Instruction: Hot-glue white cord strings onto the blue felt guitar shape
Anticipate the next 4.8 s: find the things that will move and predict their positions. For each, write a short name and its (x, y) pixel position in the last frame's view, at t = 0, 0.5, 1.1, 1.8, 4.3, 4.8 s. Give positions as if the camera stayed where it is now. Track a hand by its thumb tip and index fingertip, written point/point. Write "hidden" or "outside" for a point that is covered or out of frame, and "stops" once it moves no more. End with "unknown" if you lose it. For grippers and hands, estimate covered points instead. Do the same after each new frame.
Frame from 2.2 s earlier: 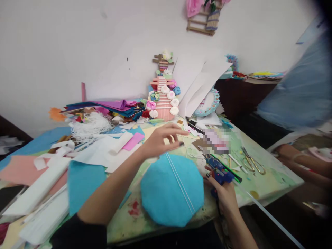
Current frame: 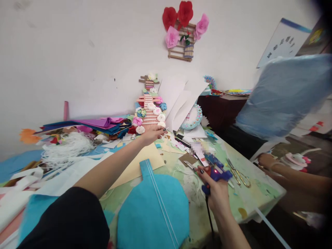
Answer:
blue hot glue gun: (215, 170) (194, 155) (186, 156) (179, 159) (199, 138) (185, 170)
white cord piece: (179, 156) (174, 157) (168, 160) (166, 163) hidden (142, 167)
left hand: (168, 130)/(166, 133) (177, 154)/(173, 156) (165, 156)/(163, 156) (164, 160)/(161, 160) unknown
right hand: (200, 169)/(204, 170) (178, 159)/(185, 156) (173, 167)/(178, 158) (168, 168)/(171, 160) (196, 147)/(200, 142) (173, 181)/(176, 169)

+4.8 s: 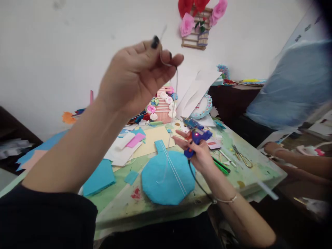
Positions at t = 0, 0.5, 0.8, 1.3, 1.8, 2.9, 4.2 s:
blue hot glue gun: (196, 135) (233, 180) (206, 195) (195, 204) (197, 205) (187, 113) (172, 132)
blue felt guitar shape: (168, 176) (168, 176) (168, 176) (168, 176) (168, 176) (170, 185) (169, 170)
white cord piece: (173, 118) (182, 142) (174, 169) (171, 171) (172, 172) (174, 176) (172, 163)
left hand: (154, 50)/(165, 53) (159, 109)/(158, 107) (158, 135)/(157, 133) (159, 140)/(158, 140) (161, 140)/(158, 140) (161, 140)/(160, 141) (162, 139)/(161, 138)
right hand: (187, 140)/(188, 136) (207, 180)/(208, 178) (190, 195)/(192, 195) (183, 202)/(183, 203) (184, 203)/(185, 205) (179, 121)/(181, 121) (163, 140)/(166, 138)

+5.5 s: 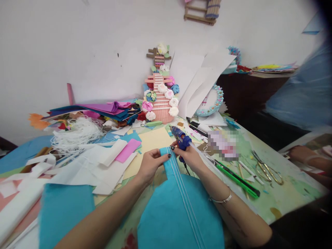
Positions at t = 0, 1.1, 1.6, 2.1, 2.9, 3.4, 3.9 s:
blue hot glue gun: (181, 139) (181, 139) (200, 133) (236, 143) (253, 153) (244, 152) (250, 153)
blue felt guitar shape: (180, 211) (180, 213) (181, 227) outside outside stops
white cord piece: (182, 199) (182, 201) (179, 204) (180, 221) (179, 225) stops
left hand: (172, 155)/(170, 154) (171, 154)/(170, 154) (171, 159)/(170, 158) (178, 192)/(178, 165) (178, 189)/(171, 163) (177, 188)/(162, 167) (177, 186)/(173, 163)
right hand: (171, 147)/(173, 146) (172, 146)/(173, 145) (189, 141)/(187, 140) (238, 164)/(228, 173) (259, 189)/(257, 192) (251, 194)/(243, 188) (257, 190)/(246, 186)

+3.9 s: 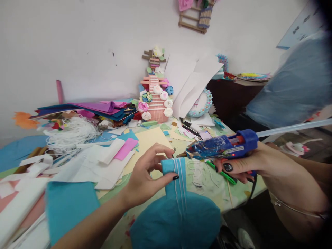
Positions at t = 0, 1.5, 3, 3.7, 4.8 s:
blue hot glue gun: (224, 147) (218, 148) (204, 174) (194, 179) (190, 179)
blue felt guitar shape: (176, 220) (175, 218) (172, 217) (168, 217) (166, 216)
left hand: (175, 173)/(172, 157) (177, 173)/(165, 160) (176, 164)/(159, 155) (170, 158)/(169, 156) (169, 153)/(166, 153)
right hand: (225, 170)/(222, 170) (215, 170)/(215, 169) (182, 182)/(190, 169) (178, 180)/(189, 176) (177, 180)/(186, 178)

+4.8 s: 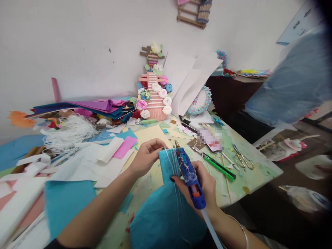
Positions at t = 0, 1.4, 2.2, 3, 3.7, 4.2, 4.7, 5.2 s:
blue hot glue gun: (189, 176) (189, 178) (191, 177) (193, 175) (266, 164) (227, 184) (197, 203) (193, 201)
blue felt guitar shape: (166, 213) (167, 213) (168, 213) (170, 213) (148, 148) (153, 159) (150, 161) (149, 160)
white cord piece: (176, 194) (178, 195) (179, 195) (182, 197) (142, 131) (170, 187) (165, 192) (164, 191)
left hand: (169, 150)/(166, 151) (173, 156)/(171, 155) (174, 160)/(171, 161) (177, 158)/(177, 156) (129, 110)/(118, 95) (167, 190)/(173, 191) (156, 198)/(168, 193) (163, 188)/(166, 191)
right hand: (176, 177)/(185, 175) (180, 180)/(184, 175) (179, 177)/(186, 174) (183, 173)/(189, 173) (240, 163)/(239, 164) (213, 189)/(216, 190) (189, 213)/(195, 218) (186, 211)/(191, 215)

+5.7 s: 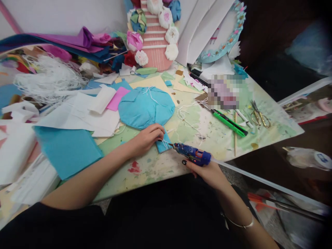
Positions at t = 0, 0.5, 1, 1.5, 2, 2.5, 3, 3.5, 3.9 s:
blue hot glue gun: (192, 154) (191, 155) (187, 154) (186, 150) (185, 149) (188, 154) (192, 156) stops
right hand: (184, 162)/(188, 162) (183, 162)/(184, 158) (180, 162)/(183, 158) (178, 157)/(181, 155) (177, 157)/(179, 155) (181, 162)/(182, 160) (185, 164)/(184, 161) (185, 162)/(186, 160) (185, 163)/(188, 162)

